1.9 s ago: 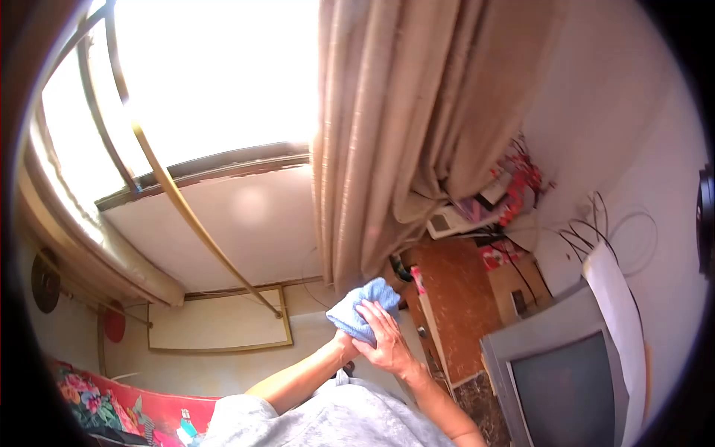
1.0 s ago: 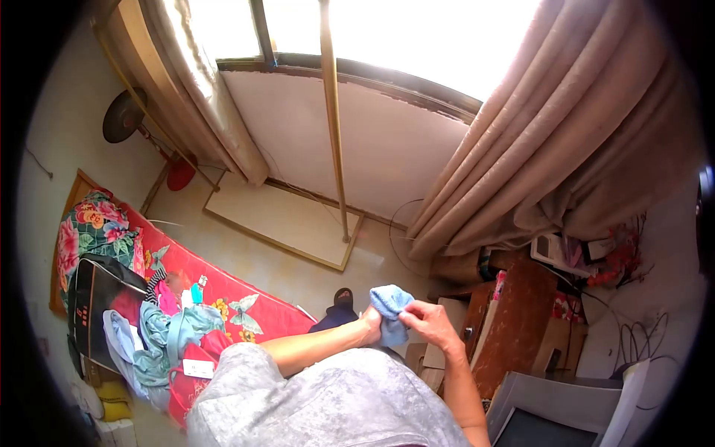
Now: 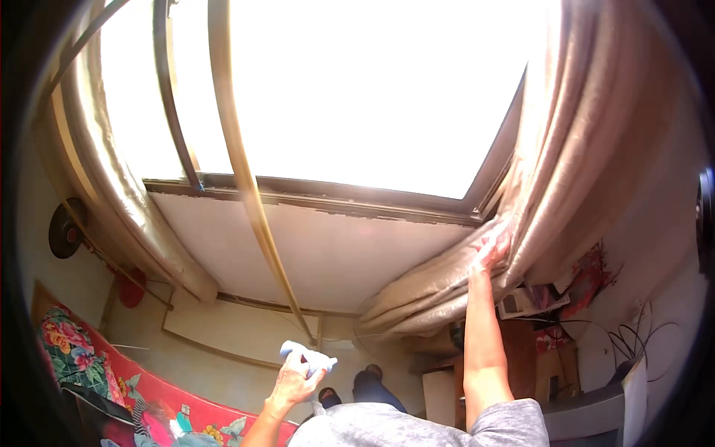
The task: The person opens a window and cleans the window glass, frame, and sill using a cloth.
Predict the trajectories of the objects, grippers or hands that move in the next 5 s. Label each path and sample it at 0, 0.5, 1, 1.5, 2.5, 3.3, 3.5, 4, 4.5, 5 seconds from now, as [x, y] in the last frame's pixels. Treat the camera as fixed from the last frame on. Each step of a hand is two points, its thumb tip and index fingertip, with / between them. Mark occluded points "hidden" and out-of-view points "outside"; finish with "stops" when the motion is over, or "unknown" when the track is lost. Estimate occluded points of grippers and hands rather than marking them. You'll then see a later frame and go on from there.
blue cleaning cloth: [309, 358] [413, 248] [431, 208] [422, 192] [388, 201] [389, 198] [391, 193] [385, 168] [432, 137] [483, 141]
beige patterned curtain: [547, 184] [579, 180] [607, 210] [555, 195] [545, 166] [527, 169] [531, 172] [544, 156] [576, 187] [558, 175]
left hand: [324, 371]/[317, 366] [422, 274]/[418, 252] [432, 228]/[429, 200] [425, 201]/[415, 173] [391, 206]/[378, 186] [395, 208]/[390, 197] [400, 207]/[394, 193] [401, 187]/[381, 163] [439, 160]/[440, 145] [473, 162]/[483, 153]
right hand: [498, 233]/[505, 232] [524, 201]/[525, 193] [590, 187]/[595, 180] [491, 194]/[496, 183] [479, 159]/[497, 148] [475, 142]/[505, 128] [481, 146]/[510, 136] [493, 145]/[515, 137] [523, 170]/[520, 163] [499, 157]/[503, 142]

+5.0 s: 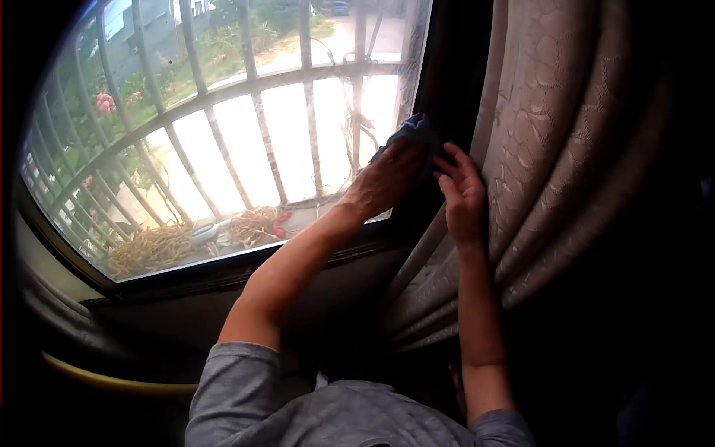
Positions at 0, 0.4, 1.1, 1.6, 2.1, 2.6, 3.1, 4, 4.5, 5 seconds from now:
blue cleaning cloth: [414, 140] [336, 234] [359, 242] [241, 192] [134, 208] [159, 190] [159, 194] [385, 180] [434, 239] [380, 225]
beige patterned curtain: [547, 179] [541, 188] [464, 199] [425, 229] [417, 136] [417, 136] [417, 136] [445, 162] [524, 200] [513, 184]
left hand: [403, 180]/[418, 160] [341, 255]/[345, 242] [289, 292]/[296, 290] [248, 431]/[260, 428] unknown
right hand: [444, 176]/[448, 145] [424, 206]/[416, 191] [380, 199]/[353, 197] [213, 198]/[225, 170] [133, 241]/[110, 214] [151, 232]/[131, 205] [157, 233]/[136, 208] [364, 174]/[392, 161] [441, 201]/[444, 182] [413, 182]/[436, 165]

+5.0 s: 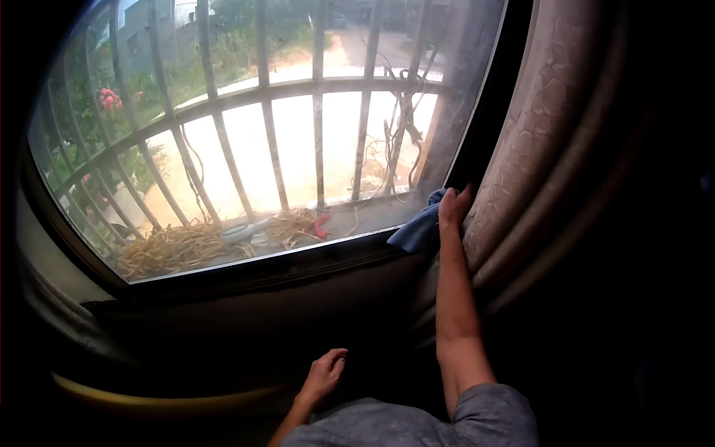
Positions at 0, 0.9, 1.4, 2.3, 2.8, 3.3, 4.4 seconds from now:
blue cleaning cloth: [422, 226] [421, 215] [306, 215] [300, 213] [300, 214] [313, 211] [412, 235]
beige patterned curtain: [536, 190] [502, 176] [494, 147] [494, 147] [494, 147] [494, 147] [500, 180]
left hand: [342, 359]/[343, 350] [257, 425]/[260, 420] [35, 249]/[35, 248] unknown
right hand: [452, 188]/[470, 175] [449, 169]/[459, 171] [298, 129]/[299, 97] [299, 129]/[309, 96] [299, 129]/[309, 97] [330, 136]/[337, 106] [399, 201]/[414, 181]

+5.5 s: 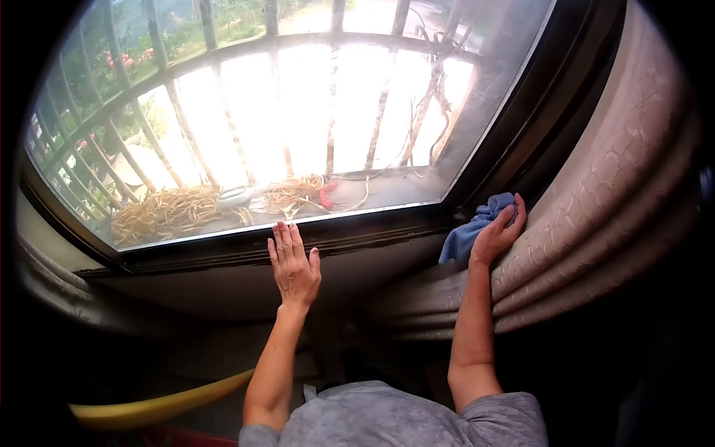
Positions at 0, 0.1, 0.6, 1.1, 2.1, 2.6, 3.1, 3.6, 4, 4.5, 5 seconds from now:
blue cleaning cloth: [475, 231] [463, 226] [438, 230] [432, 235] [329, 263] [297, 276] [397, 112] outside outside outside outside
beige patterned curtain: [587, 212] [585, 214] [576, 200] [570, 210] [672, 240] [672, 240] [663, 118] hidden hidden [669, 126] hidden
left hand: [312, 251]/[290, 225] [313, 249]/[291, 224] [305, 252]/[285, 228] [311, 258]/[288, 230] [348, 276]/[340, 257] [276, 299]/[264, 289] [344, 116]/[324, 91] [449, 44]/outside [359, 66]/[342, 13] [368, 4]/outside outside
right hand: [507, 204]/[507, 194] [484, 202]/[485, 195] [442, 190]/[468, 184] [451, 189]/[469, 199] [349, 276]/[333, 240] [329, 250]/[321, 239] [428, 83]/[450, 72] outside outside outside unknown

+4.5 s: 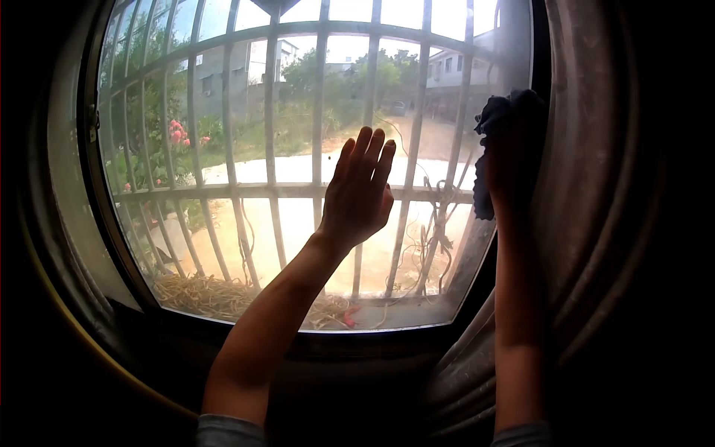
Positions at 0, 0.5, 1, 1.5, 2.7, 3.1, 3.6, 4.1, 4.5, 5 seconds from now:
blue cleaning cloth: [506, 134] [418, 89] [484, 60] [516, 194] [546, 93] [496, 46] [477, 32] outside outside outside
beige patterned curtain: [581, 235] [594, 193] [637, 225] [633, 225] [620, 218] [610, 199] [573, 174] [567, 166] [537, 240] [537, 240]
left hand: [381, 186]/[392, 144] [450, 158]/[451, 115] [514, 80]/[503, 78] [511, 207]/[521, 197] [564, 120]/[567, 110] [521, 69]/[523, 50] [479, 60]/[484, 34] [408, 5]/outside outside outside
right hand: [496, 124]/[491, 123] [434, 98]/[436, 66] [584, 124]/[579, 111] [579, 131]/[573, 115] [580, 126]/[596, 111] [540, 109]/[544, 80] [470, 47]/[482, 34] [409, 19]/outside [392, 4]/outside outside

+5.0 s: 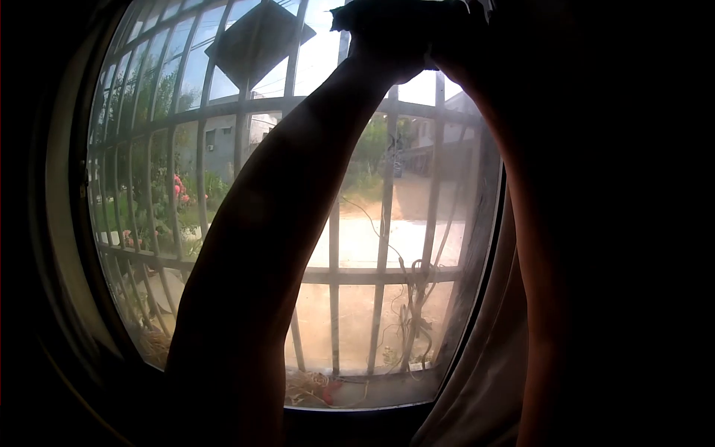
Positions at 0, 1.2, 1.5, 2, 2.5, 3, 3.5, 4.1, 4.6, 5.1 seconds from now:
blue cleaning cloth: [402, 22] [371, 297] [453, 270] [456, 329] [479, 347] [455, 396] [409, 418] [400, 403] [292, 424] [273, 378]
beige patterned curtain: [508, 335] [508, 335] [572, 347] [586, 358] [587, 371] [590, 365] [559, 371] [541, 367] stops
left hand: [434, 25]/[445, 14] [382, 316]/[379, 300] [465, 287]/[469, 273] [461, 345]/[466, 322] [479, 362]/[488, 344] [449, 408]/[460, 398] [398, 424]/[405, 416] [391, 414]/[402, 401] [292, 437]/[286, 421] [278, 398]/[268, 374]
right hand: [430, 37]/[434, 17] [394, 310]/[392, 287] [480, 295]/[483, 274] [463, 349]/[471, 328] [496, 363]/[497, 349] [458, 409]/[468, 395] [414, 425]/[415, 419] [383, 411]/[394, 396] [292, 440]/[295, 424] [272, 389]/[283, 364]

